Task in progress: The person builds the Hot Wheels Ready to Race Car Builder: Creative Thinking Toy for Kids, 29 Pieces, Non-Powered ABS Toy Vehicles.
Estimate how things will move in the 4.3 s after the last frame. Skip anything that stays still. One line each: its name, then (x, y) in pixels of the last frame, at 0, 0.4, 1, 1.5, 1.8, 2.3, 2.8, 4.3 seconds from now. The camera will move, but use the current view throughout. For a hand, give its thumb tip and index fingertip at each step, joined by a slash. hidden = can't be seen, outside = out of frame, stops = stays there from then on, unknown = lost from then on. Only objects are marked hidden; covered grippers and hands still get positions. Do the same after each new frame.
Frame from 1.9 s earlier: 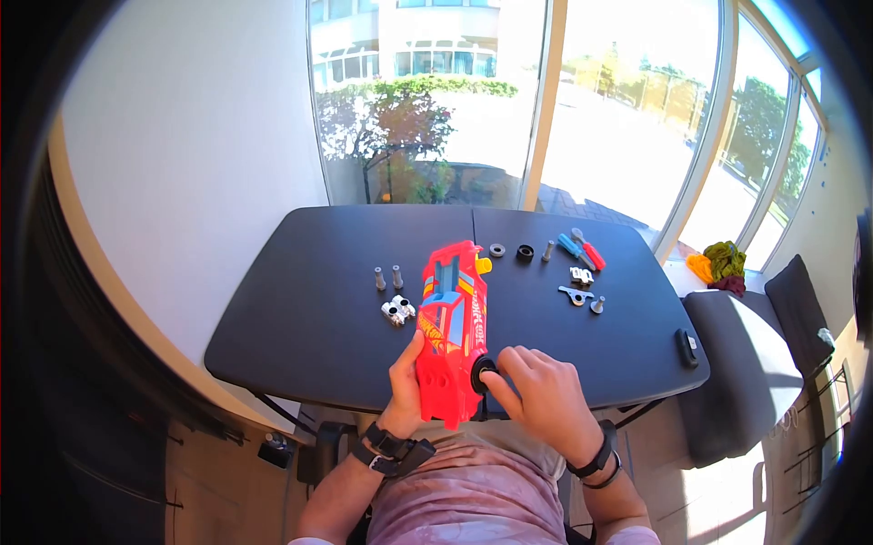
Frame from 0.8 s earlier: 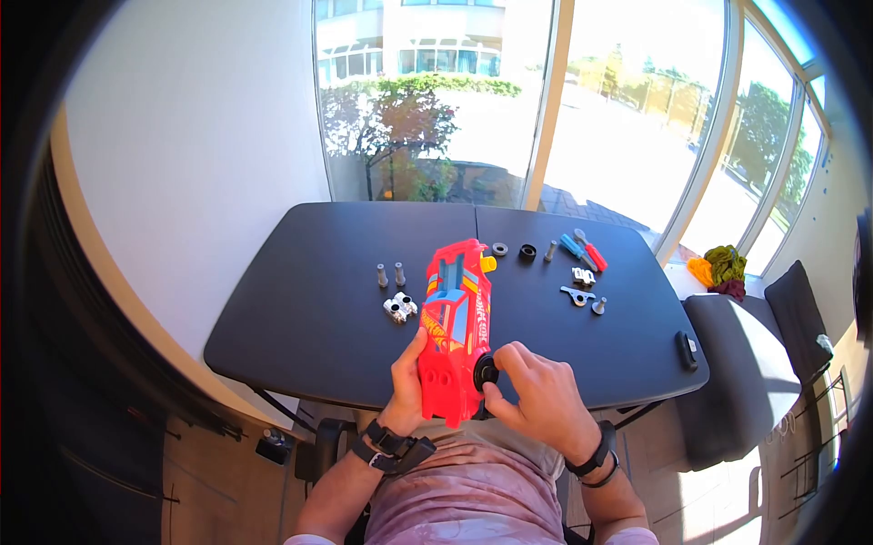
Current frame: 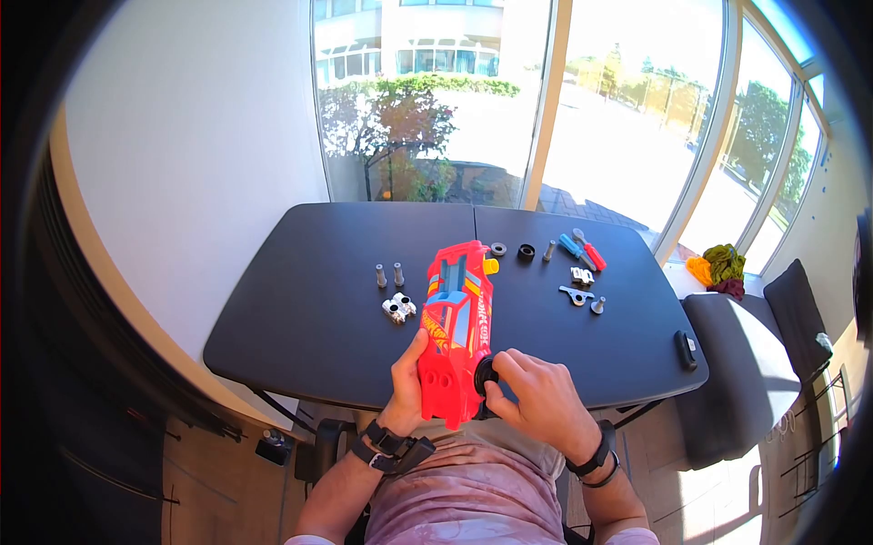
small black tire: (525, 252) (525, 252) (525, 252) (525, 252) (524, 252) (509, 250) (482, 268) (482, 266)
right hand: (489, 386)/(505, 376) (488, 385)/(502, 375) (493, 383)/(508, 373) (532, 263)/(535, 262) (528, 261)/(533, 254) (516, 253)/(517, 248) (502, 252)/(509, 280) (508, 271)/(499, 239)

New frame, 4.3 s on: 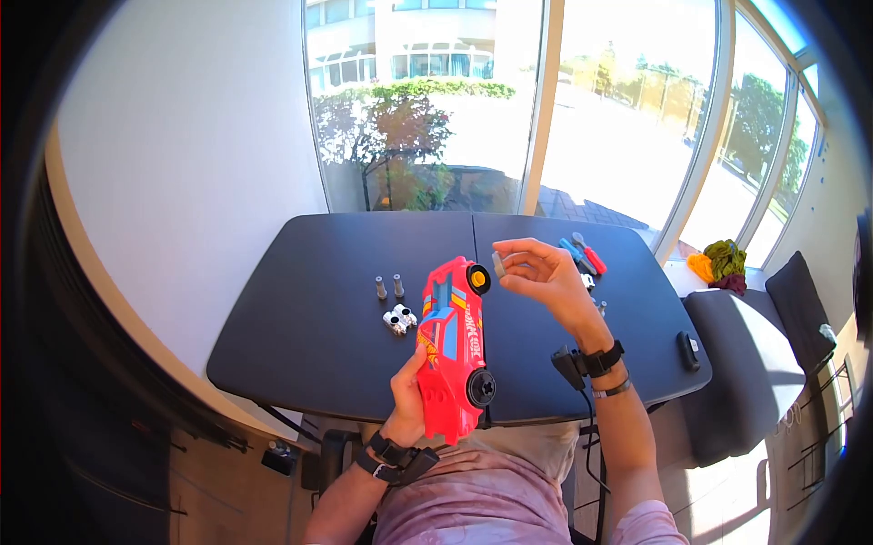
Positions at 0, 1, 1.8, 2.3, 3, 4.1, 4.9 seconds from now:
gray wheel rim ring: (498, 264) (481, 279) (477, 277) (477, 278) (475, 276) (479, 277) (488, 282)
gray screw: (547, 258) (547, 258) (547, 250) (546, 247) (486, 270) (482, 277) (491, 281)
right hand: (504, 282)/(495, 250) (487, 295)/(482, 266) (544, 240)/(542, 229) (547, 252)/(549, 253) (494, 276)/(495, 259) (500, 281)/(502, 273) (492, 285)/(504, 282)

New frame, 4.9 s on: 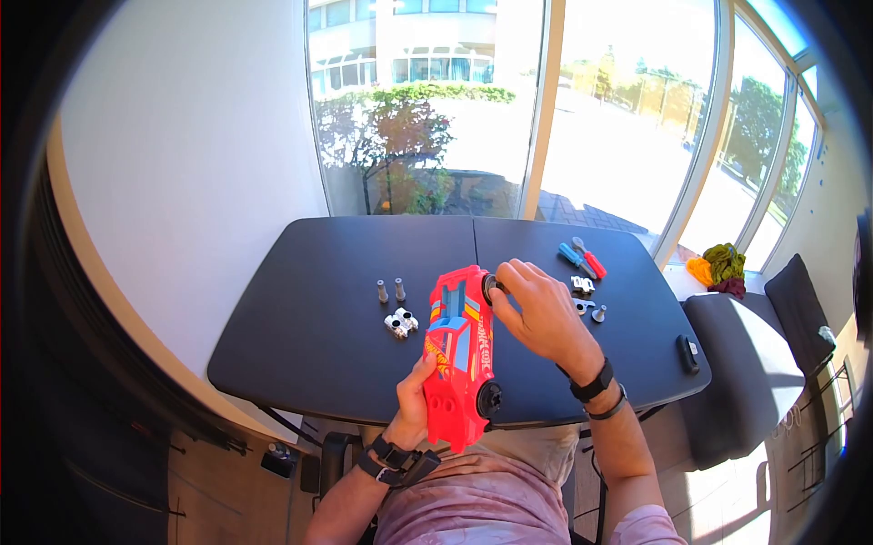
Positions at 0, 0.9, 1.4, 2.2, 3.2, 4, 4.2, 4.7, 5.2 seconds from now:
red toy car body: (458, 357) (457, 355) (457, 346) (468, 346) (472, 340) (489, 329) stops
large black wheel: (488, 401) (490, 396) (502, 374) hidden hidden hidden hidden hidden hidden
gray wheel rim ring: (491, 287) (490, 286) (483, 278) (503, 282) (509, 276) hidden hidden hidden hidden
gray screw: (496, 286) (494, 286) (488, 279) (506, 283) (513, 276) hidden hidden hidden hidden
chrome engine piece with two holes: (401, 323) (401, 323) (401, 323) (401, 323) (401, 323) (404, 322) (405, 323) (479, 363) (497, 369)
left hand: (428, 351)/(457, 344) (429, 352)/(459, 343) (428, 351)/(449, 334) (431, 351)/(452, 328) (431, 346)/(465, 343) (412, 335)/(396, 322) (408, 336)/(397, 323) (467, 388)/(473, 354) (489, 390)/(493, 361)
right hand: (496, 290)/(508, 287) (514, 297)/(530, 309) (487, 393)/(494, 361) (498, 394)/(495, 362) (501, 390)/(498, 356) (512, 369)/(506, 341) stops

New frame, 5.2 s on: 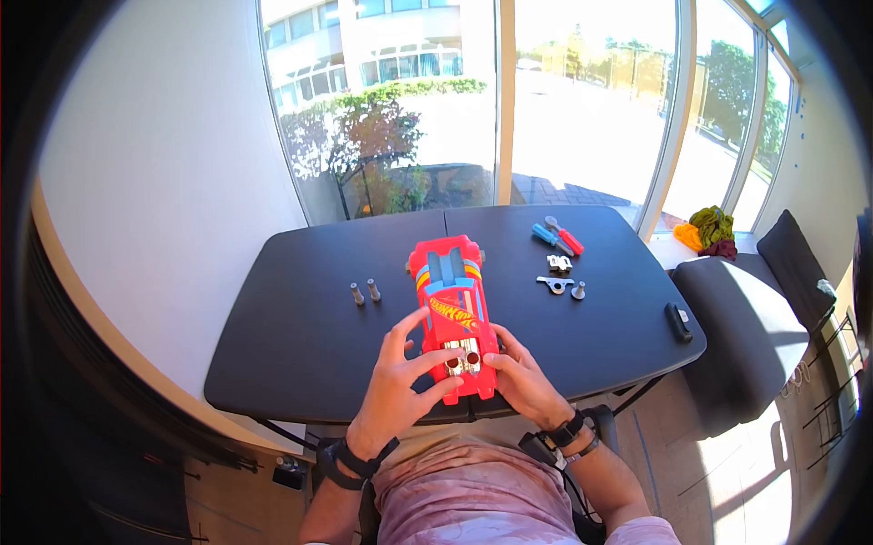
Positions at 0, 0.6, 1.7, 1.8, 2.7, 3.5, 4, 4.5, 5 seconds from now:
gray screw: (374, 290) (374, 290) (386, 280) (386, 277) (476, 354) stops
left hand: (457, 379)/(456, 349) (461, 382)/(462, 349) (381, 285)/(385, 279) (387, 281)/(390, 270) (480, 370)/(487, 343) (454, 363)/(468, 336) (470, 364)/(475, 338) (475, 369)/(468, 345) (476, 367)/(468, 346)

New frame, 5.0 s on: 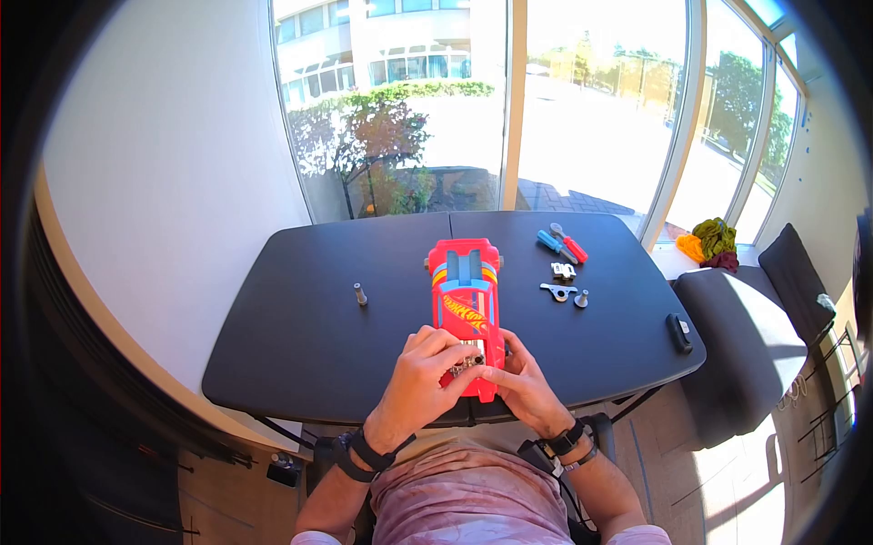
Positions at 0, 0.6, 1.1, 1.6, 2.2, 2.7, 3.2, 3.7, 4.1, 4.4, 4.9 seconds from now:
gray screw: (360, 294) (360, 294) (358, 291) (385, 291) (449, 365) (456, 361) stops
left hand: (482, 372)/(475, 351) (467, 366)/(469, 337) (359, 298)/(344, 286) (386, 299)/(398, 284) (461, 377)/(457, 356) (469, 378)/(476, 330) (457, 377)/(462, 341) (456, 371)/(464, 341) (451, 373)/(458, 346) (460, 375)/(459, 346) (465, 374)/(454, 353)

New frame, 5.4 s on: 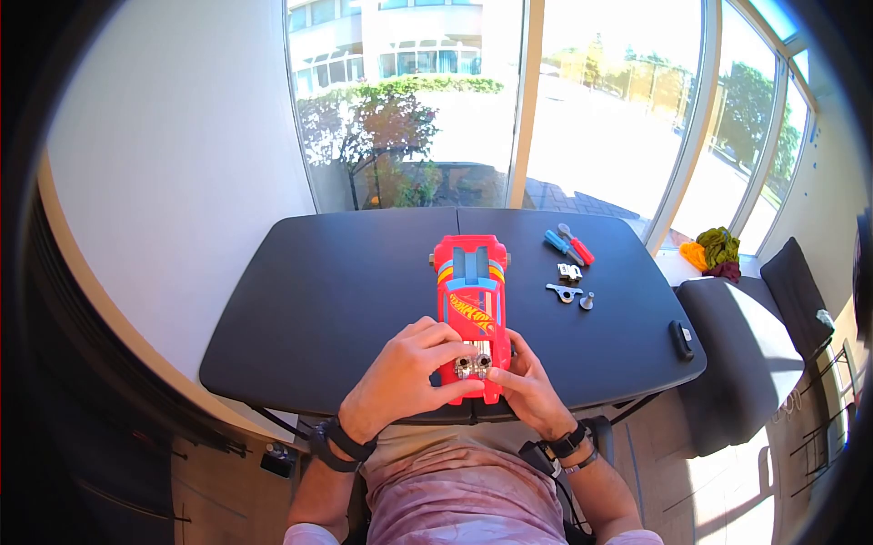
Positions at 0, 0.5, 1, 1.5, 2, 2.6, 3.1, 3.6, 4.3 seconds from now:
red toy car body: (472, 317) (473, 315) (472, 316) (471, 317) (469, 317) (451, 313) stops
small chrome engine piece: (570, 272) (570, 272) (570, 272) (570, 272) (570, 272) (570, 272) (563, 270) (543, 241) (441, 268)
left hand: (473, 377)/(475, 353) (479, 374)/(484, 353) (462, 335)/(422, 290) (465, 337)/(450, 308) (468, 342)/(455, 311) (445, 343)/(439, 308) (449, 348)/(443, 309) (452, 351)/(441, 308) (453, 355)/(442, 308)
right hand: (489, 371)/(491, 330) (489, 370)/(491, 330) (490, 370)/(492, 329) (491, 371)/(491, 328) (490, 371)/(490, 329) (529, 306)/(533, 286) (572, 267)/(567, 267) (549, 253)/(548, 249) (456, 290)/(454, 264)

